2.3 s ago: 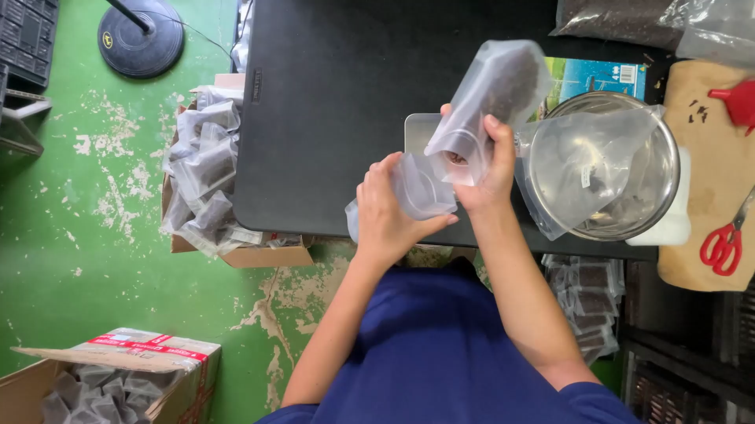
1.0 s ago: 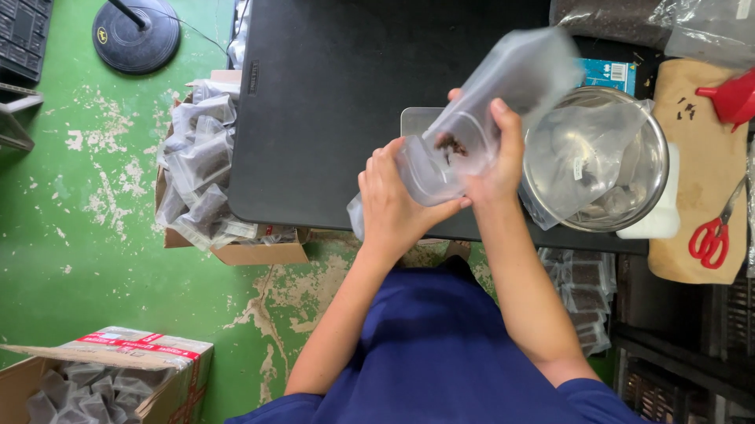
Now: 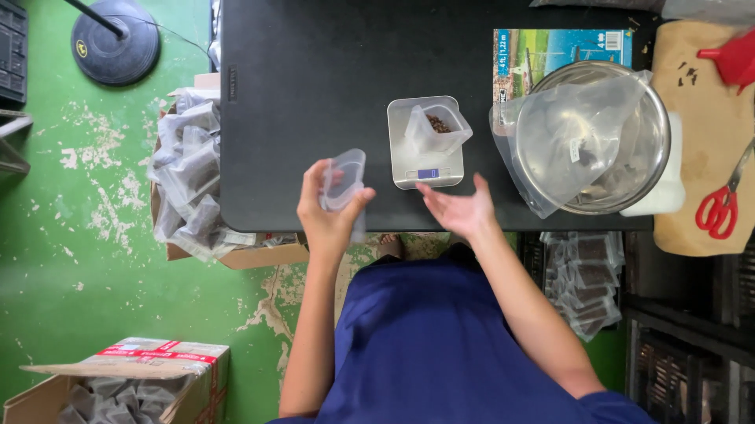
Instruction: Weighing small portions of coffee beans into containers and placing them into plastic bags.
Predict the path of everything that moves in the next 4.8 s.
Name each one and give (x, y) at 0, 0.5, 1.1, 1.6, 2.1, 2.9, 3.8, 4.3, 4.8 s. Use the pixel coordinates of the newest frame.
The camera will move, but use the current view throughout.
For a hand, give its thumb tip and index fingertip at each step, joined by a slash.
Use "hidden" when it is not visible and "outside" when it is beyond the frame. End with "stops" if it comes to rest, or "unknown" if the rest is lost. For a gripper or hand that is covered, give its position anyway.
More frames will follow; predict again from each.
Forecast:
small frosted pouch with few beans: (346, 188) (347, 147) (359, 102) (373, 106) (379, 106) (367, 109) (387, 110) (366, 104) (371, 105)
left hand: (378, 192)/(332, 162) (386, 174)/(374, 104) (410, 150)/(437, 87) (425, 153)/(444, 83) (426, 148)/(425, 69) (419, 149)/(438, 81) (428, 156)/(441, 82) (417, 150)/(440, 79) (419, 149)/(437, 76)
right hand: (478, 177)/(426, 190) (506, 237)/(486, 236) (515, 240)/(499, 237) (517, 242)/(502, 239) (499, 241)/(485, 239) (502, 238)/(489, 234) stops

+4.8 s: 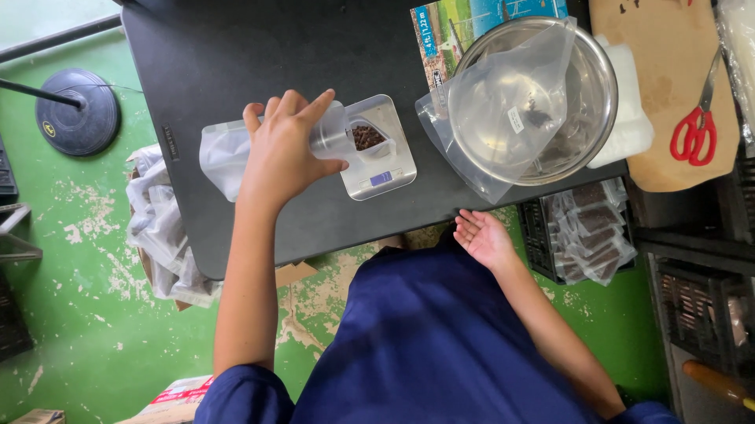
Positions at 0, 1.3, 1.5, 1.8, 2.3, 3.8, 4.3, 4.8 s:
small frosted pouch with few beans: (269, 146) (270, 147) (267, 147) (268, 147) (290, 150) (271, 144) stops
left hand: (335, 172)/(328, 97) (336, 172)/(332, 100) (335, 171)/(329, 99) (338, 172)/(327, 97) (347, 182)/(321, 107) (340, 172)/(333, 97) stops
right hand: (474, 212)/(462, 212) (476, 213)/(463, 212) (477, 214)/(464, 212) (476, 214)/(463, 212) (415, 215)/(408, 211) (438, 219)/(429, 215) stops

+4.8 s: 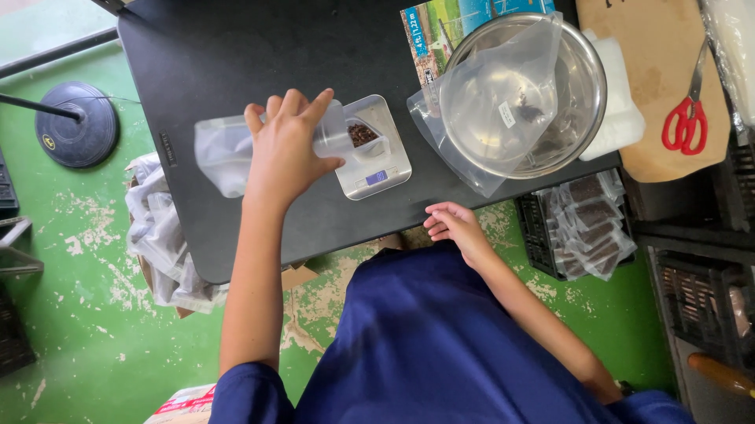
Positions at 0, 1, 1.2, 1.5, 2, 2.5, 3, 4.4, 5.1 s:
small frosted pouch filled with beans: (365, 138) (365, 138) (343, 143) (309, 215) (295, 230) (310, 257) (231, 279) (202, 198) (193, 138)
small frosted pouch with few beans: (264, 146) (291, 160) (259, 164) (255, 159) stops
large clear labelled plastic bag: (494, 107) (494, 107) (494, 107) (494, 107) (494, 107) (494, 107) (494, 107) (530, 97) (580, 125)
left hand: (333, 169)/(327, 96) (308, 185)/(259, 120) (283, 186)/(218, 140) (262, 195)/(181, 165) (310, 235)/(298, 216) (311, 241)/(309, 238) (205, 266)/(206, 261) (195, 194)/(165, 204) (210, 149)/(159, 171)
right hand: (434, 213)/(427, 210) (400, 166)/(398, 135) (372, 150)/(369, 152) (341, 194)/(334, 199) (318, 227)/(311, 212) (311, 238)/(316, 237) (369, 205)/(374, 210) (607, 60)/(602, 63) (620, 119)/(613, 109)

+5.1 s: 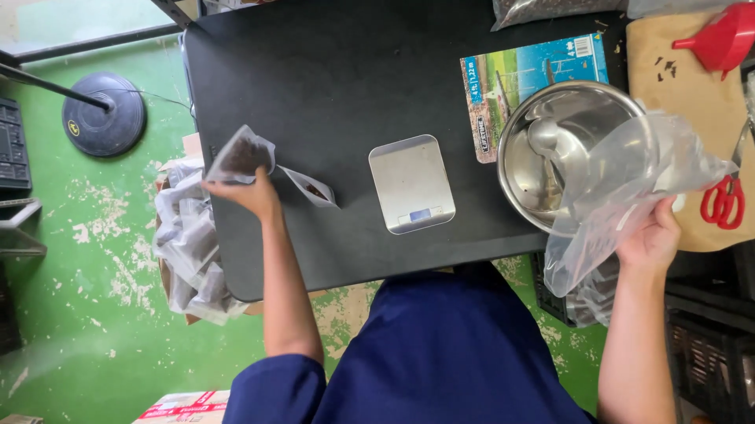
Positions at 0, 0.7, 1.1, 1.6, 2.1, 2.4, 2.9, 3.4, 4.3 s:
small frosted pouch with few beans: (309, 187) (472, 203) (713, 229) (747, 145) (739, 157) (719, 172) (705, 185) (671, 216) (648, 210)
large clear labelled plastic bag: (625, 194) (648, 136) (675, 70) (700, 27) (651, 23) (630, 29) (625, 24) (614, 27) (736, 25)
left hand: (257, 170)/(204, 186) (520, 230)/(501, 156) outside outside outside outside outside outside outside/(727, 129)
right hand: (666, 195)/(659, 184) outside outside outside (643, 126)/(633, 111) (651, 129)/(651, 118) (704, 110)/(682, 116) (714, 113)/(689, 116) outside

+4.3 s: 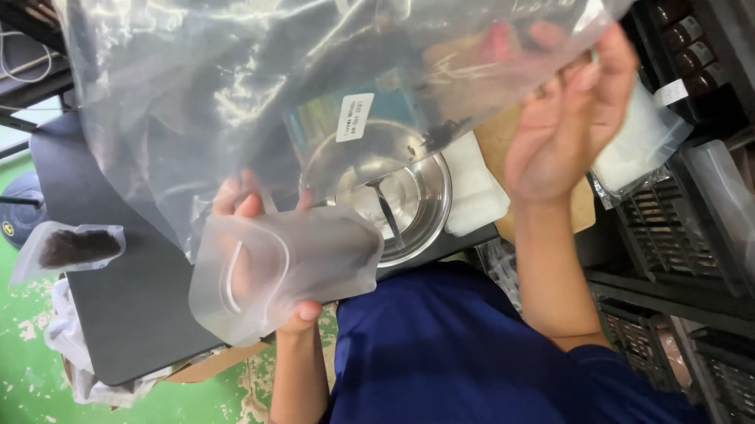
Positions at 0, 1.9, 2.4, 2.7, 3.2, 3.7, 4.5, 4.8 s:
small frosted pouch with few beans: (283, 269) (338, 195) (365, 171) (361, 172) (343, 185) (366, 188) (357, 207) (357, 209)
large clear labelled plastic bag: (307, 94) hidden hidden hidden (442, 95) (360, 151) (358, 162) (365, 190)
left hand: (310, 311)/(254, 203) (367, 215)/(289, 178) (399, 188)/(316, 165) (395, 188)/(310, 166) (379, 201)/(292, 172) (397, 209)/(316, 178) (330, 192)/(320, 191) (332, 184)/(329, 179)

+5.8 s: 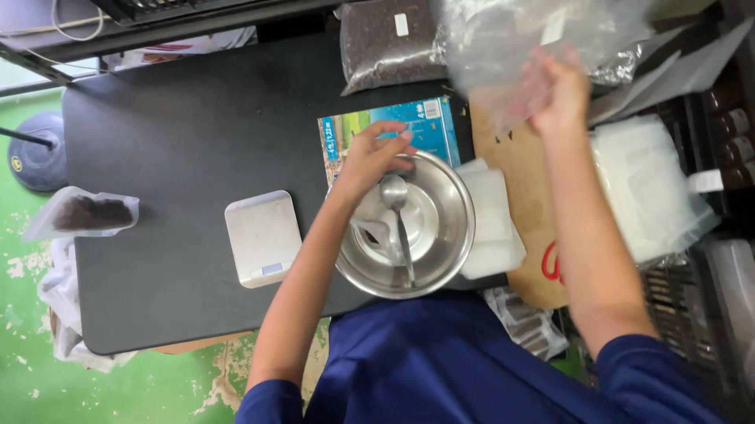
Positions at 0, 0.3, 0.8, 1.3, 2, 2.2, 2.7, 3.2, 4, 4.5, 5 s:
small frosted pouch with few beans: (375, 236) (375, 236) (375, 236) (375, 236) (375, 236) (375, 236) (375, 236) (375, 236) (375, 236) (375, 236) (291, 227)
large clear labelled plastic bag: (537, 47) (538, 21) (539, 0) outside (519, 23) stops
large full bag of dark beans: (392, 45) (392, 45) (397, 45) (395, 1) (295, 63) (280, 65) (273, 56) (265, 75) (281, 68) (541, 84) (492, 180)
left hand: (405, 138)/(403, 128) (343, 128)/(343, 127) (351, 71)/(338, 86) outside/(361, 8) (316, 59)/(309, 79) (292, 57)/(291, 68) (257, 32)/(262, 34) (230, 74)/(219, 85) (177, 6)/(190, 22) (353, 253)/(330, 166) (323, 235)/(225, 216)
right hand: (548, 58)/(565, 50) (567, 28)/(566, 44) (497, 91)/(512, 34) (498, 73)/(500, 25) (364, 114)/(369, 74) (339, 140)/(349, 104) (324, 96)/(337, 84) (424, 112)/(439, 115) (406, 118)/(414, 93) (549, 128)/(627, 64) (499, 213)/(547, 174)

